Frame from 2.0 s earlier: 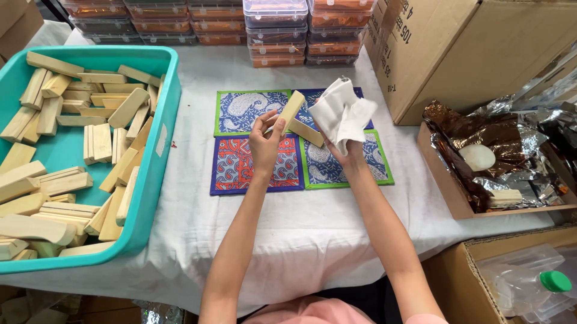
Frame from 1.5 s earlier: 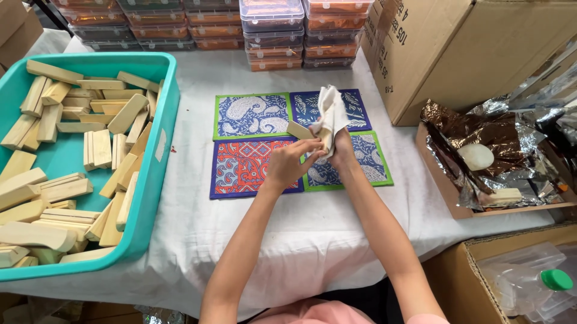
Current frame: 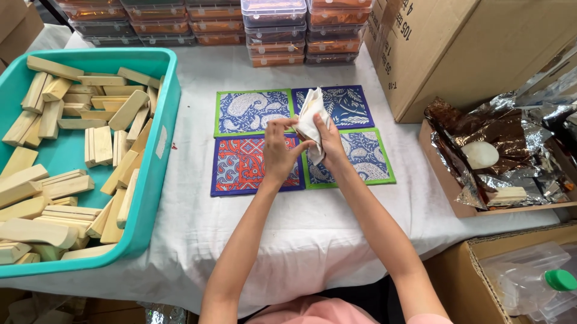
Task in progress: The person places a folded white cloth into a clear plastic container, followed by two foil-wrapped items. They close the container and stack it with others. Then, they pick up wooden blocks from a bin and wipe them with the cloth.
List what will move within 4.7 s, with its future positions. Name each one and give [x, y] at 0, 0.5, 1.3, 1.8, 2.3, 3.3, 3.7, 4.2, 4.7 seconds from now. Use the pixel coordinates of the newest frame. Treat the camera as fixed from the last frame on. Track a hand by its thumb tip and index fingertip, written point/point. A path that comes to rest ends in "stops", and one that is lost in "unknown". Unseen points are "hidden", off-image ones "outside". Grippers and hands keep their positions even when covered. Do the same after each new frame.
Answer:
white cloth: [313, 121] [309, 122] [320, 117] [311, 123] [318, 124] [304, 128] [302, 131] [318, 122] [326, 119]
pale wooden block: hidden [296, 121] [303, 128] [304, 127] [302, 129] [289, 119] [280, 125] [305, 123] [316, 144]
pale wooden block: [301, 136] [301, 136] [301, 136] [301, 136] [301, 136] hidden hidden [298, 144] [303, 155]
left hand: [316, 145]/[300, 129] [306, 133]/[288, 113] [293, 125]/[288, 116] [318, 146]/[309, 129] [293, 125]/[285, 106] [311, 148]/[277, 103] [299, 146]/[262, 106] [309, 155]/[280, 113] [307, 144]/[306, 137]
right hand: [321, 113]/[311, 111] [316, 117]/[308, 118] [338, 109]/[321, 111] [329, 113]/[314, 114] [317, 115]/[310, 120] [310, 120]/[302, 130] [306, 130]/[310, 123] [322, 120]/[321, 111] [323, 114]/[324, 123]

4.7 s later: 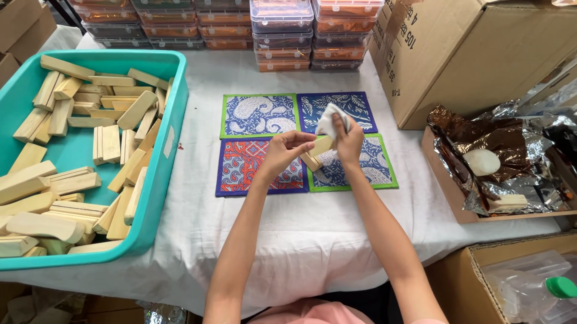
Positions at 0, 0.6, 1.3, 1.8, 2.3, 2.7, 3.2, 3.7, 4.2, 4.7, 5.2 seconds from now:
white cloth: [332, 121] [317, 124] [317, 116] [319, 120] [381, 121] [387, 128] stops
pale wooden block: [322, 145] [314, 118] [311, 129] [305, 135] [287, 125] [277, 126] [282, 123] [296, 130] [303, 129] [314, 128] [309, 138]
pale wooden block: [308, 158] [308, 158] [308, 158] [308, 158] [308, 158] [308, 158] [314, 141] [310, 133] [313, 135] [321, 134] [312, 134]
left hand: [313, 145]/[312, 138] [323, 145]/[294, 108] [316, 136]/[302, 119] [303, 130]/[298, 126] [285, 120]/[279, 121] [281, 119]/[272, 120] [287, 126]/[276, 124] [295, 130]/[288, 121] [304, 135]/[298, 120] [317, 148]/[306, 127] [301, 148]/[297, 131]
right hand: [329, 116]/[330, 125] [325, 116]/[312, 115] [321, 119]/[318, 115] [322, 124]/[324, 120] [359, 124]/[382, 106] [323, 125]/[334, 112] [307, 141]/[310, 123] [308, 130]/[316, 110] [310, 130]/[312, 112] [316, 126]/[325, 104] [314, 142]/[318, 127]

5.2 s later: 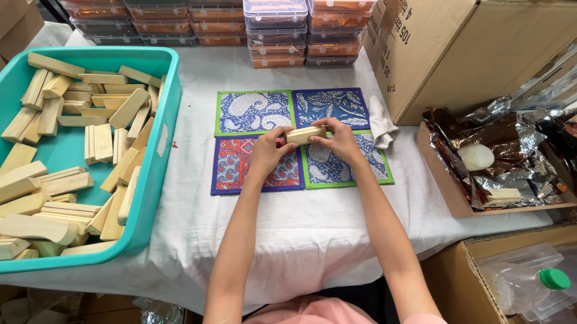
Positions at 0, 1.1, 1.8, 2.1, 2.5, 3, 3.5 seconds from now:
white cloth: [381, 124] [381, 124] [381, 124] [381, 124] [381, 124] [393, 122] [394, 125]
right hand: [310, 140]/[313, 124] [315, 145]/[313, 125] [335, 115]/[344, 103] [316, 146]/[315, 127] [331, 120]/[334, 111] [358, 129]/[371, 117] [316, 148]/[313, 129]

